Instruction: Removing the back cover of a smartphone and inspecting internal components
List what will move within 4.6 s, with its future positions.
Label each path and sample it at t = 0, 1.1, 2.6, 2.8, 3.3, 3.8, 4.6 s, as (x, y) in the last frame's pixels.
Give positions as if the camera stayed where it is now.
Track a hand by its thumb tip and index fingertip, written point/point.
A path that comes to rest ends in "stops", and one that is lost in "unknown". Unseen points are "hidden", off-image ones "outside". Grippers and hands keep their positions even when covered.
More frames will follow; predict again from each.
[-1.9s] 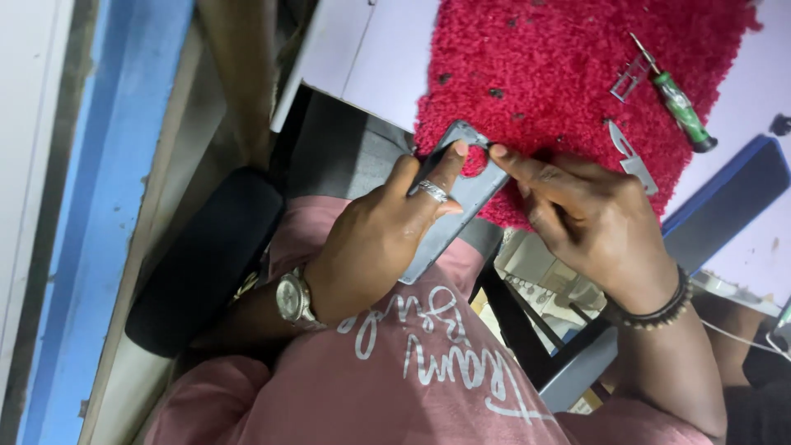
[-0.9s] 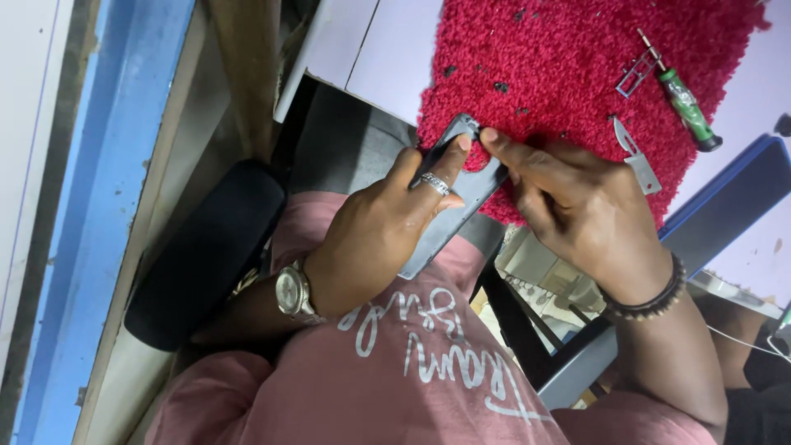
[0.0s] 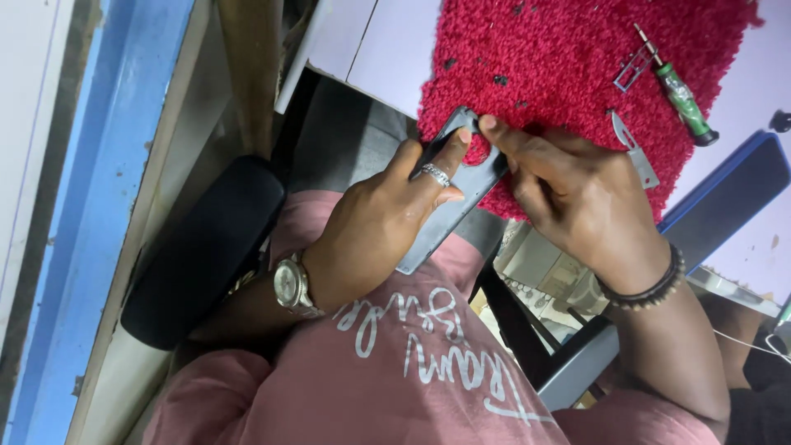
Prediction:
dark grey phone back cover with round camera hole: (451, 193) (450, 197) (464, 144) (487, 117) (480, 111) (486, 110) (547, 104)
small black screwdriver: hidden hidden hidden hidden hidden (678, 197) (633, 197)
red shaggy mat: (578, 79) (578, 79) (578, 79) (578, 79) (583, 153) (590, 141) (643, 133)
left hand: (458, 206)/(465, 137) (461, 208)/(465, 139) (465, 161)/(415, 81) (485, 98)/(444, 5) (476, 88)/(454, 29) (476, 84)/(475, 32) (506, 168)/(528, 59)
right hand: (520, 164)/(491, 132) (511, 170)/(482, 127) (605, 177)/(676, 100) (614, 169)/(602, 121) (626, 202)/(617, 171) (665, 193)/(692, 160) (576, 184)/(592, 151)

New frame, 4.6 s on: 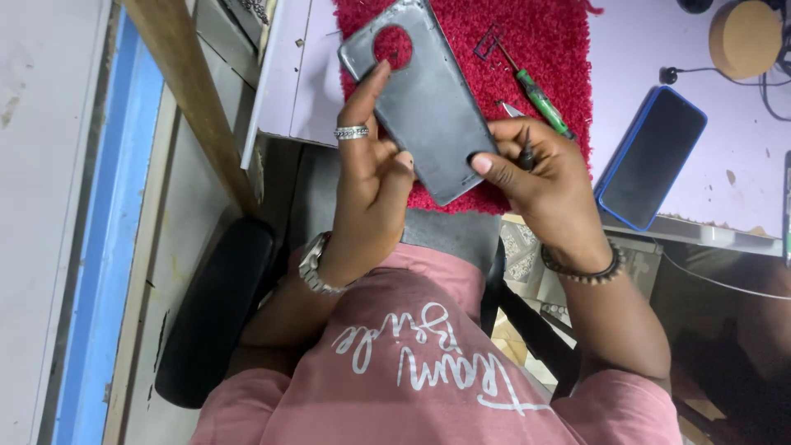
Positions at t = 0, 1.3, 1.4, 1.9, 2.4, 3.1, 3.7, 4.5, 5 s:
dark grey phone back cover with round camera hole: (420, 101) (425, 122) (425, 122) (425, 122) (425, 122) (425, 122) (425, 122) (427, 127) (420, 127)
small black screwdriver: (526, 153) (580, 146) (556, 152) (566, 132) (500, 165) (491, 176) (520, 192) (503, 154) (530, 157)
left hand: (404, 153)/(377, 72) (347, 145)/(342, 141) (361, 138)/(349, 140) (370, 139)/(376, 119) (495, 150)/(495, 117) (455, 140)/(477, 138) (321, 126)/(334, 113) (451, 136)/(451, 65) (405, 142)/(386, 101)
right hand: (479, 157)/(483, 129) (540, 157)/(542, 170) (514, 168)/(515, 151) (512, 143)/(515, 122) (473, 179)/(466, 161) (489, 198)/(452, 175) (485, 194)/(498, 149) (479, 170)/(522, 84) (487, 173)/(494, 120)

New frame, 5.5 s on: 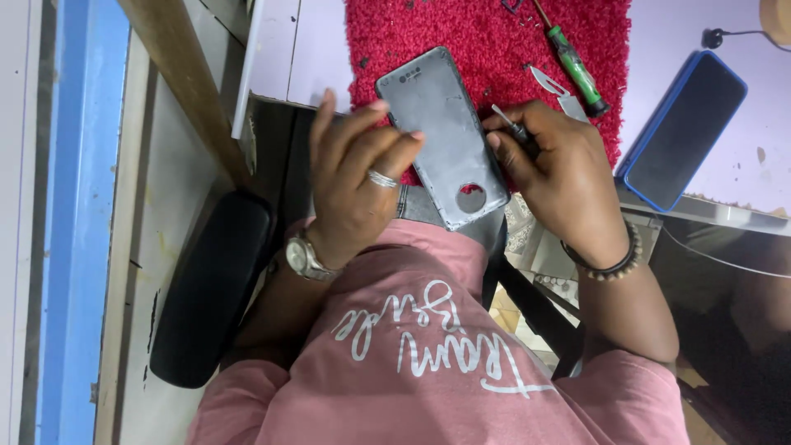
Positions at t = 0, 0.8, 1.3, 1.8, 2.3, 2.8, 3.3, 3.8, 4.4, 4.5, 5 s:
dark grey phone back cover with round camera hole: (441, 138) (457, 175) (455, 164) stops
small black screwdriver: (519, 131) (547, 91) hidden hidden hidden hidden hidden hidden hidden hidden hidden
left hand: (416, 142)/(420, 142) (446, 164)/(465, 148) (456, 163)/(472, 139) (458, 161)/(470, 142) (450, 165)/(465, 146) (454, 163)/(466, 143) (453, 162)/(466, 146) (454, 162)/(468, 146) (454, 162)/(468, 144) (451, 162)/(469, 143) (452, 155)/(466, 142)
right hand: (491, 139)/(490, 127) (536, 142)/(533, 61) (514, 177)/(493, 125) (507, 198)/(480, 137) (506, 178)/(474, 121) (501, 182)/(480, 139) (505, 175)/(473, 125) (494, 168)/(468, 120) (489, 155)/(459, 114) (488, 151)/(457, 111) (490, 144)/(454, 104)

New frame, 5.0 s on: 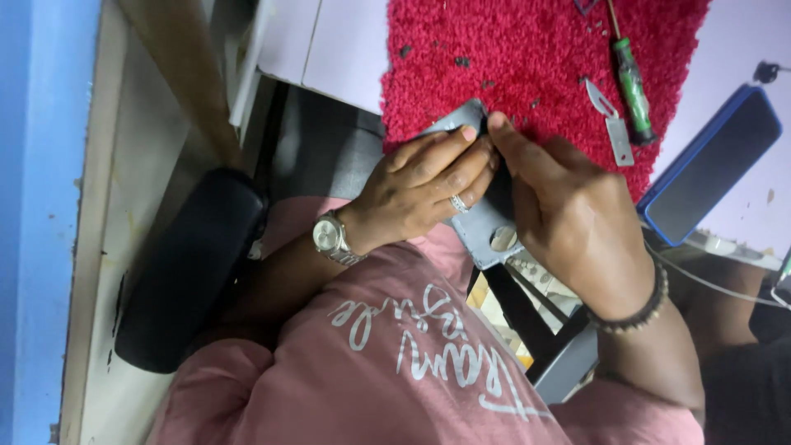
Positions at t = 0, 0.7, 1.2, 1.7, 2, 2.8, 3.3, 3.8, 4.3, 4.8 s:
dark grey phone back cover with round camera hole: (473, 184) (471, 184) (471, 181) (459, 193) (459, 194) (458, 193) (454, 188) (458, 198) (453, 210) (477, 234)
small black screwdriver: hidden hidden hidden hidden hidden hidden hidden hidden (549, 165) (582, 166)
left hand: (478, 171)/(495, 157) (485, 165)/(494, 159) (485, 163)/(493, 159) (464, 185)/(472, 176) (469, 184)/(471, 176) (467, 180)/(470, 176) (464, 183)/(471, 176) (460, 191)/(473, 181) (473, 200)/(480, 197) (490, 283)/(518, 249)
right hand: (526, 169)/(493, 119) (524, 170)/(492, 128) (515, 162)/(485, 116) (509, 184)/(477, 148) (501, 181)/(472, 150) (500, 184)/(468, 138) (495, 173)/(464, 135) (496, 182)/(467, 131) (541, 192)/(553, 152) (524, 173)/(537, 175)

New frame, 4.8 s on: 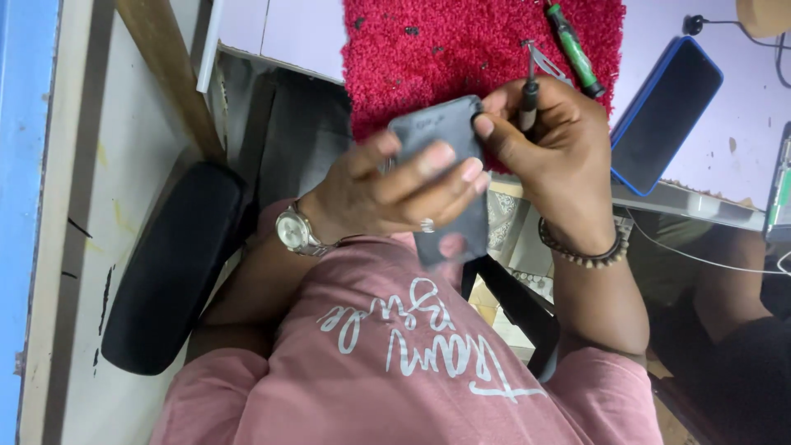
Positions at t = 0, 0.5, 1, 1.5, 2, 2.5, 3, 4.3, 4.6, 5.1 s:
dark grey phone back cover with round camera hole: (442, 177) (437, 152) (464, 140) (459, 131) (427, 150) (426, 149) (425, 139) (447, 165) (455, 179) (473, 100)
small black screwdriver: (529, 96) (538, 96) (525, 132) (536, 143) (646, 175) (636, 107) (555, 110) (583, 116) (588, 106) (658, 77)
left hand: (462, 225)/(480, 180) (455, 131)/(439, 108) (465, 156)/(462, 122) (457, 152)/(456, 106) (450, 124)/(464, 98) (445, 119)/(458, 85) (441, 107)/(454, 74) (468, 143)/(462, 127) (484, 155)/(482, 130) (428, 142)/(419, 102)
right hand: (479, 114)/(490, 113) (488, 102)/(499, 87) (507, 108)/(508, 113) (536, 101)/(540, 112) (584, 120)/(592, 150) (587, 69)/(597, 38) (497, 105)/(497, 90) (515, 105)/(519, 106) (512, 106)/(519, 116) (583, 69)/(584, 68)

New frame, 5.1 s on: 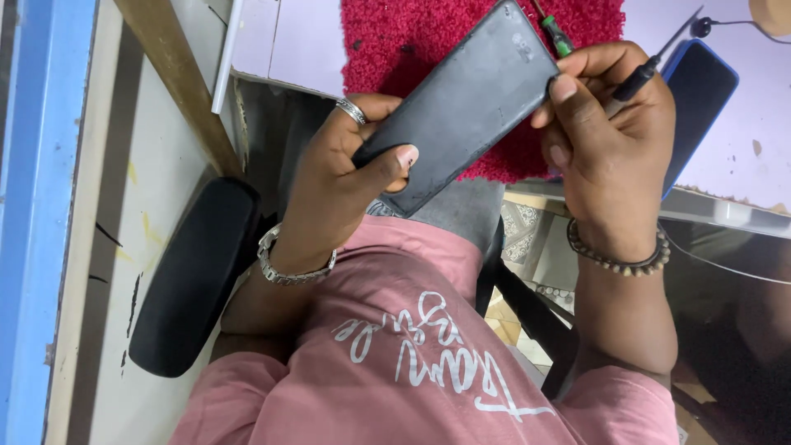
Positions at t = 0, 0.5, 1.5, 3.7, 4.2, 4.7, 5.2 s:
dark grey phone back cover with round camera hole: (455, 111) (454, 114) (450, 124) (382, 55) (375, 76) (397, 84) (458, 142)
small black screwdriver: (635, 80) (630, 71) (588, 115) (431, 247) (486, 236) (487, 235) (621, 201)
left hand: (411, 152)/(405, 116) (406, 154)/(399, 119) (400, 168)/(398, 135) (292, 95)/(376, 7) (283, 73)/(433, 36) (302, 90)/outside (382, 150)/(471, 88)
right hand: (561, 77)/(562, 75) (580, 95)/(561, 82) (592, 109)/(585, 92) (430, 192)/(457, 211) (444, 212)/(442, 198) (456, 208)/(436, 205) (552, 142)/(574, 134)

